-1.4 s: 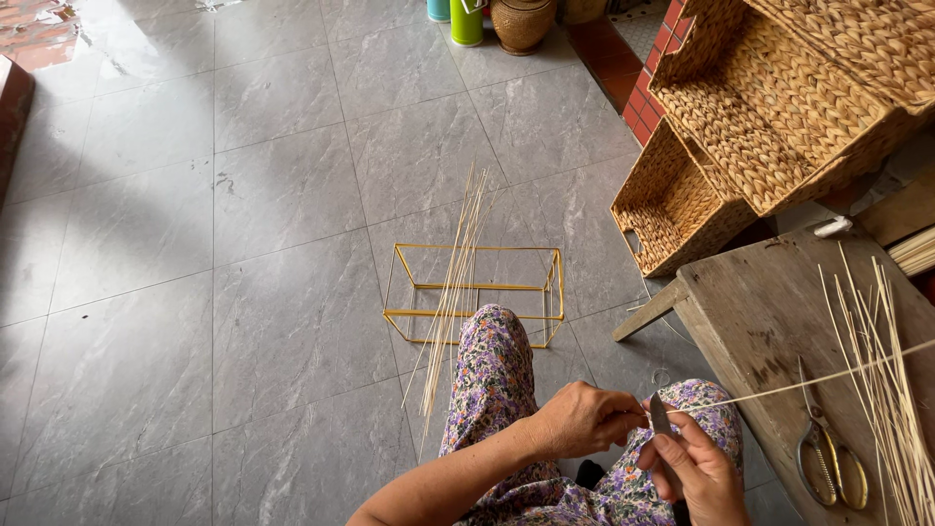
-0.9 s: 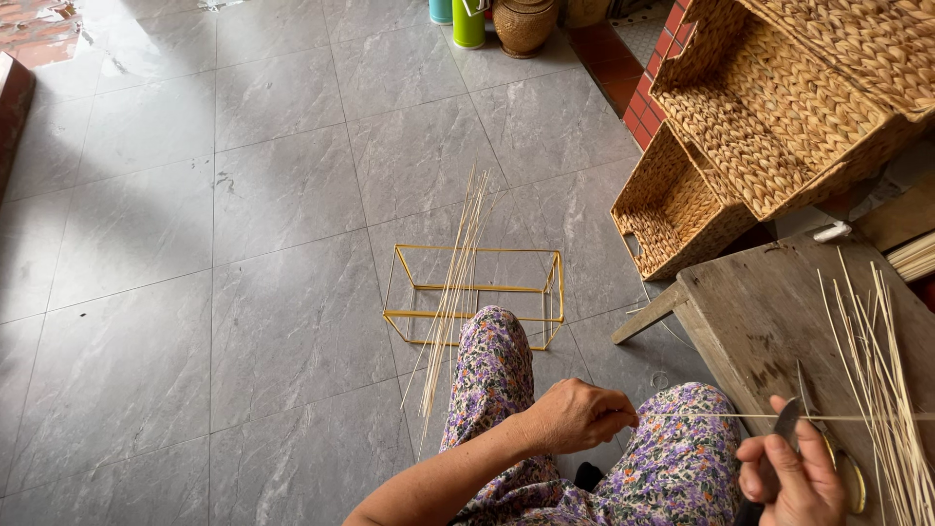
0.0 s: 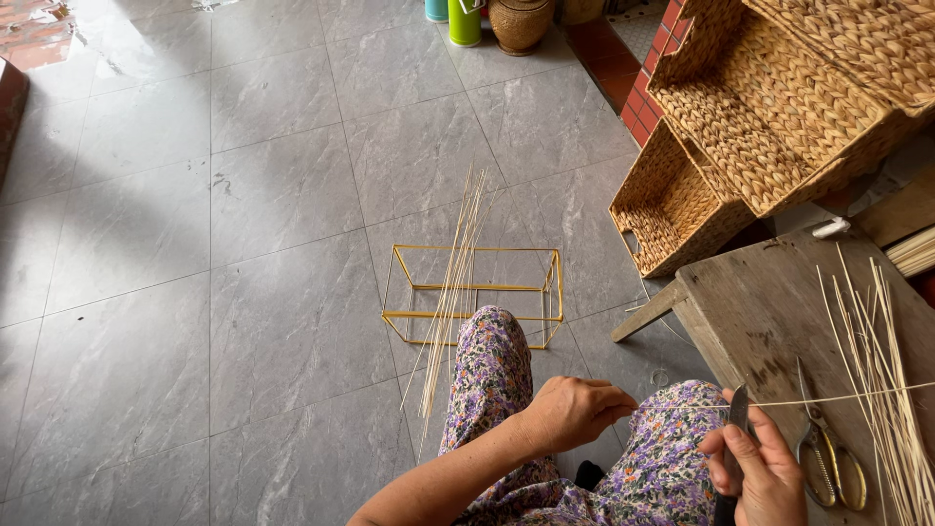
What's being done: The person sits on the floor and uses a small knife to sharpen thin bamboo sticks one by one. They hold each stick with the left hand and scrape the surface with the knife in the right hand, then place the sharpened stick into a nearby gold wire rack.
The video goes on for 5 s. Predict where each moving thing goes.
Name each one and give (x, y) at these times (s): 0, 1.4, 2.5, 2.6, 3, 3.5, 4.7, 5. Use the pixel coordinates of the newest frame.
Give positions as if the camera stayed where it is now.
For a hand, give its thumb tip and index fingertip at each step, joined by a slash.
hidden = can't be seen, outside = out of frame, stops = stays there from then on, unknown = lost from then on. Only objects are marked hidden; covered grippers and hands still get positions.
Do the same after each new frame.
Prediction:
small black-handled knife: (732, 459) (739, 461) (738, 465) (678, 465) (701, 461) (739, 464) (707, 464) (766, 468)
thin bamboo stick: (796, 402) (783, 410) (787, 410) (791, 408) (780, 397) (757, 413) (635, 408) (619, 406)
left hand: (629, 414)/(631, 408) (611, 417)/(609, 425) (616, 420)/(612, 424) (622, 422)/(618, 426) (614, 421)/(610, 425) (590, 429)/(593, 416) (621, 413)/(627, 419) (606, 408)/(608, 414)
right hand: (729, 429)/(726, 395) (742, 433)/(730, 405) (738, 435)/(735, 397) (673, 438)/(665, 401) (700, 431)/(688, 399) (747, 433)/(740, 401) (709, 432)/(698, 401) (774, 441)/(764, 410)

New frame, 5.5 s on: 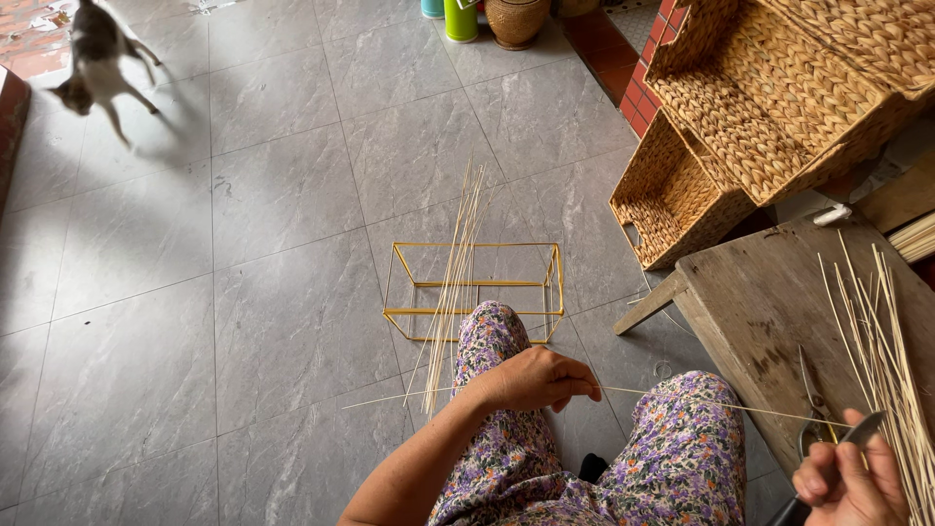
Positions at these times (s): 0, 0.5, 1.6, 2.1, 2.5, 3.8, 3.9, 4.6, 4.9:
small black-handled knife: (825, 472) hidden outside outside outside outside outside outside outside
thin bamboo stick: (602, 387) (545, 416) outside hidden hidden hidden hidden hidden hidden
thin bamboo stick: hidden hidden (858, 431) (858, 431) (871, 439) outside outside outside outside
left hand: (589, 388)/(594, 393) (609, 437)/(612, 434) (627, 438)/(638, 434) (643, 462)/(655, 457) (647, 461)/(657, 458) (654, 474)/(664, 468) (658, 475)/(668, 472) (647, 470)/(655, 469) (647, 473)/(655, 473)
right hand: (853, 452)/(851, 431) (710, 469)/(707, 443) outside outside outside outside/(844, 520) outside/(834, 524) outside outside

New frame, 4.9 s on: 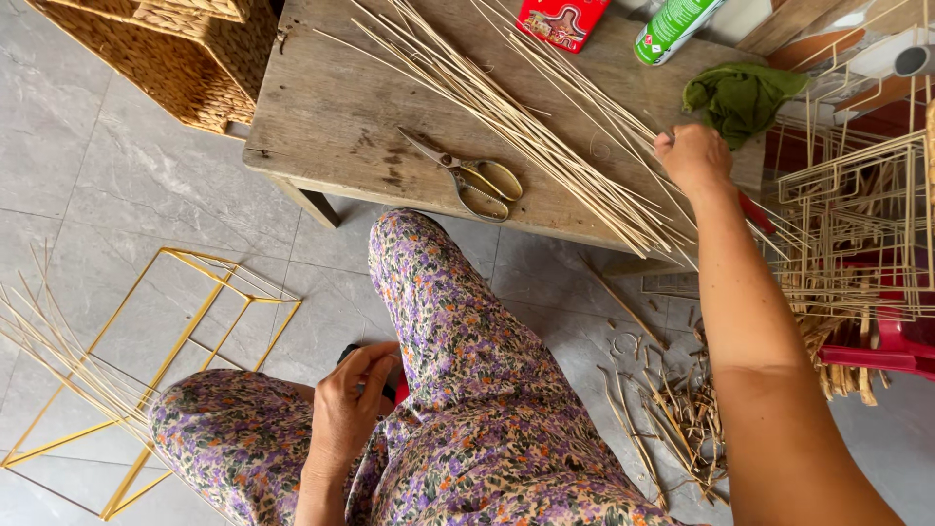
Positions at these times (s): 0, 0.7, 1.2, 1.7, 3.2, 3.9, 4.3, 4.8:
small black-handled knife: (723, 183) (604, 184) (582, 170) (578, 143) (420, 330) (401, 336) (478, 236) (414, 312)
thin bamboo stick: hidden (537, 144) (540, 144) (554, 130) (314, 227) (318, 344) (278, 377) (303, 366)
left hand: (390, 357)/(397, 345) (388, 358)/(394, 345) (389, 358)/(394, 343) (390, 358)/(394, 344) (271, 353)/(279, 329) (304, 371)/(316, 357) (265, 395)/(285, 385) (300, 382)/(313, 366)
right hand: (651, 144)/(662, 138) (546, 145)/(549, 150) (542, 148)/(546, 149) (543, 112)/(545, 111) (396, 307)/(367, 302) (358, 316)/(334, 305) (459, 184)/(438, 163) (377, 288)/(358, 284)

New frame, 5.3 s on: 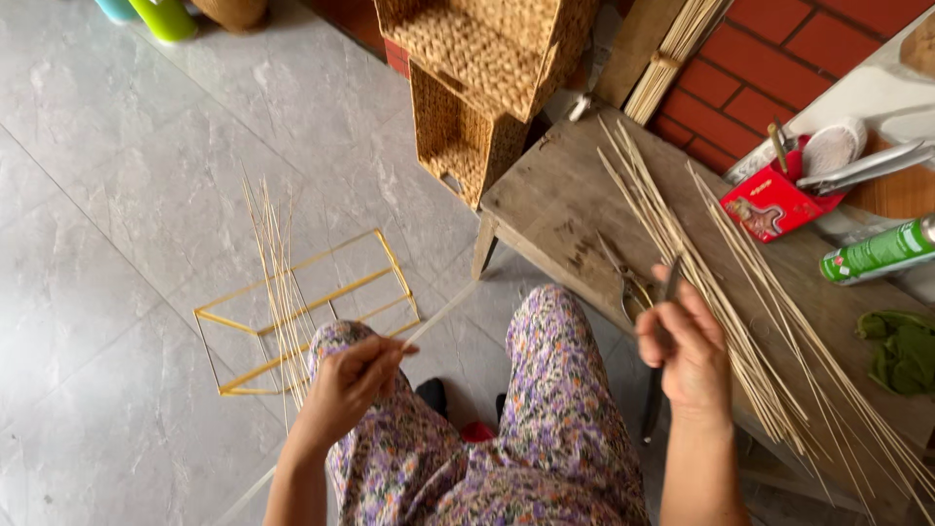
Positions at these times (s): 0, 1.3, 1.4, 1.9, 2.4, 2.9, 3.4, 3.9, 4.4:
small black-handled knife: (660, 348) (642, 343) (627, 346) (574, 388) (540, 406) (511, 422) stops
thin bamboo stick: (387, 355) (561, 298) (514, 302) (217, 367) (394, 352) (454, 352) (457, 344) stops
left hand: (407, 353)/(420, 350) (344, 341)/(342, 337) (323, 336)/(321, 335) (96, 414)/(78, 395) (381, 350)/(372, 341) (462, 359)/(457, 339) (465, 358)/(461, 337) stops
right hand: (666, 302)/(655, 268) (654, 303)/(643, 278) (639, 304)/(627, 280) (555, 369)/(534, 364) (534, 369)/(493, 352) (495, 392)/(466, 349) (495, 381)/(468, 348) stops

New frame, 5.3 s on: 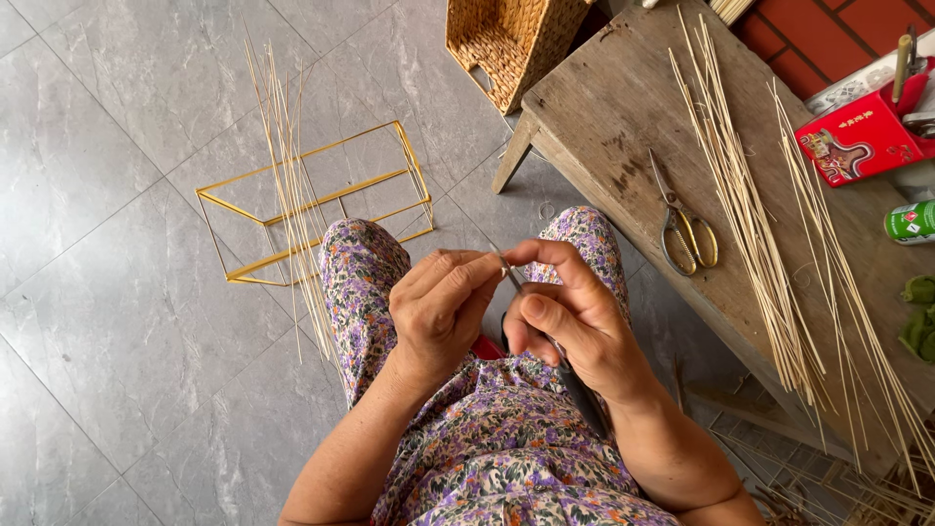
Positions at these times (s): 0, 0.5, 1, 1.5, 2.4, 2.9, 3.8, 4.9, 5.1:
small black-handled knife: (555, 348) (542, 336) (526, 341) (542, 342) (545, 324) (532, 328) (609, 282) (568, 325) (577, 295)
thin bamboo stick: (501, 267) (481, 264) (475, 262) (474, 261) (435, 190) (426, 221) (216, 211) (464, 204) (490, 233)
split-off bamboo strip: hidden hidden hidden (517, 266) (519, 136) (447, 178) (662, 157) (464, 197) (525, 231)
left hand: (498, 270)/(498, 256) (491, 264)/(476, 255) (470, 264)/(444, 236) (482, 268)/(502, 241) (482, 251)/(479, 214) (459, 226)/(462, 223) (308, 186)/(319, 164) (480, 237)/(489, 235) (517, 267)/(518, 260)
right hand: (533, 299)/(511, 261) (516, 284)/(495, 255) (482, 281)/(470, 261) (496, 276)/(480, 254) (492, 260)/(485, 253) (483, 276)/(475, 267) (604, 221)/(587, 213) (532, 280)/(516, 278) (541, 255)/(536, 245)

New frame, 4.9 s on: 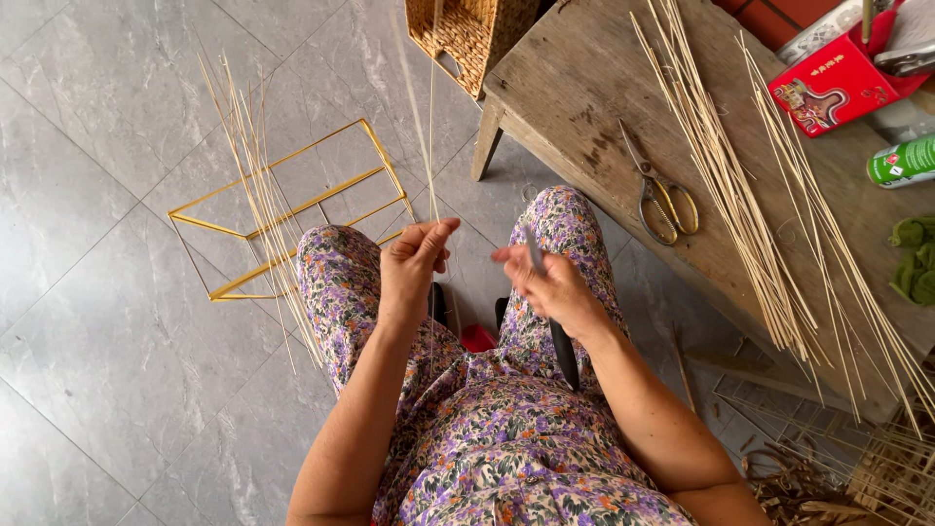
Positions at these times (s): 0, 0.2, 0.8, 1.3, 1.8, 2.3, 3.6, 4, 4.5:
small black-handled knife: (551, 307) (554, 277) (700, 278) (706, 369) (600, 334) (602, 300) (581, 295) (603, 281) (692, 284)
thin bamboo stick: (432, 197) (461, 223) (447, 221) (468, 167) (410, 225) (400, 239) (474, 314) (468, 314) (449, 303)
split-off bamboo strip: (431, 190) (496, 218) (674, 255) hidden hidden hidden hidden hidden hidden
left hand: (453, 229)/(463, 226) (493, 255)/(494, 247) (448, 244)/(452, 214) (458, 245)/(464, 232) (380, 221)/(385, 218) (441, 237)/(451, 241) (508, 306)/(519, 288) (494, 313)/(508, 296) (470, 289)/(485, 281)
right hand: (509, 266)/(494, 266) (514, 240)/(509, 231) (672, 239)/(655, 236) (692, 300)/(682, 300) (596, 299)/(557, 269) (592, 263)/(575, 227) (542, 272)/(545, 265) (577, 252)/(573, 243) (712, 221)/(693, 194)

